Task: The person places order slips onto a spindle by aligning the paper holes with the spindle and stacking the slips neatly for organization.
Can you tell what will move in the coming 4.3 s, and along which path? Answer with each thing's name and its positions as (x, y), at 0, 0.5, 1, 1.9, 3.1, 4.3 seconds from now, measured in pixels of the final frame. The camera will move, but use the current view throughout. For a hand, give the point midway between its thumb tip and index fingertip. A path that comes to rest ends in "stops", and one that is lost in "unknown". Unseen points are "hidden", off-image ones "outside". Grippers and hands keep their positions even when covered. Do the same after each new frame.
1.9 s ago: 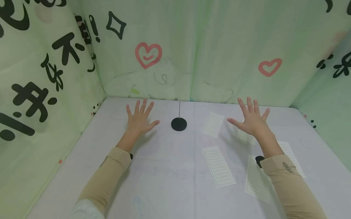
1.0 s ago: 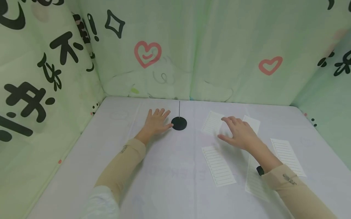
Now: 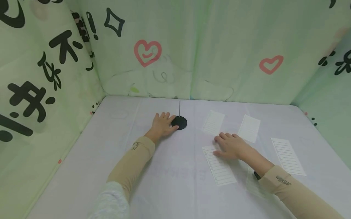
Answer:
white lined order slip: (219, 165) (219, 165) (219, 165) (216, 162) (203, 139) (194, 134)
right hand: (219, 146) (219, 147) (219, 147) (221, 141) (215, 124) (205, 122)

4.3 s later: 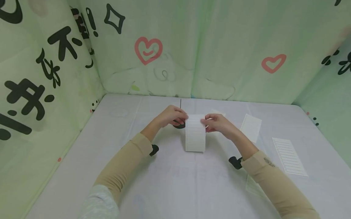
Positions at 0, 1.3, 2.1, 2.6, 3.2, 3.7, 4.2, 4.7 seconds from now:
white lined order slip: (195, 133) (191, 113) (191, 112) (190, 120) (189, 127) (189, 130) stops
left hand: (192, 117) (184, 98) (185, 99) (183, 107) (183, 115) stops
right hand: (206, 121) (203, 122) (202, 123) (203, 127) (201, 134) stops

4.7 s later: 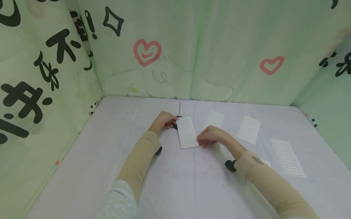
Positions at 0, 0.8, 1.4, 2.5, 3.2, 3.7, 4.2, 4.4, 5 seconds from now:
white lined order slip: (214, 120) (214, 120) (212, 124) (212, 123) (213, 123) (211, 117) (202, 127) (198, 133) (196, 144)
left hand: (181, 119) (181, 119) (181, 120) (181, 120) (181, 120) (181, 120) (181, 117) (188, 118) (192, 127)
right hand: (202, 138) (220, 113) (225, 114) (225, 114) (227, 112) (226, 109) (218, 114) (213, 118) (206, 128)

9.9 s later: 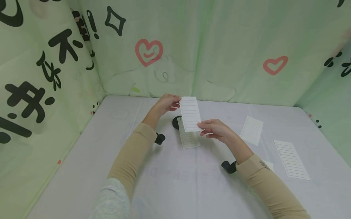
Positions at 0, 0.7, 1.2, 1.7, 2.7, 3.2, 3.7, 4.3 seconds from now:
white lined order slip: (191, 114) (190, 113) (191, 112) (191, 112) (189, 124) (189, 128) (189, 131) (189, 132)
left hand: (186, 100) (186, 100) (187, 99) (187, 99) (184, 111) (183, 116) (182, 119) (182, 119)
right hand: (201, 125) (201, 125) (202, 125) (201, 124) (201, 135) (202, 139) stops

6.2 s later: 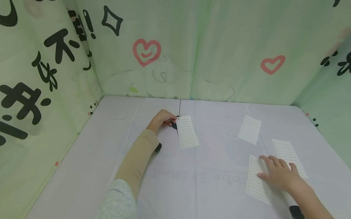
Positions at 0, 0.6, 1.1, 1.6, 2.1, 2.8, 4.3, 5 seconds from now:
white lined order slip: (259, 180) (259, 180) (259, 179) (259, 174) (246, 156) (222, 134) (194, 139) (192, 117)
left hand: (181, 118) (181, 118) (181, 118) (181, 119) (180, 119) (180, 117) (190, 120) (185, 102)
right hand: (261, 163) (262, 165) (265, 163) (268, 155) (259, 138) (235, 119) (203, 125) (206, 127)

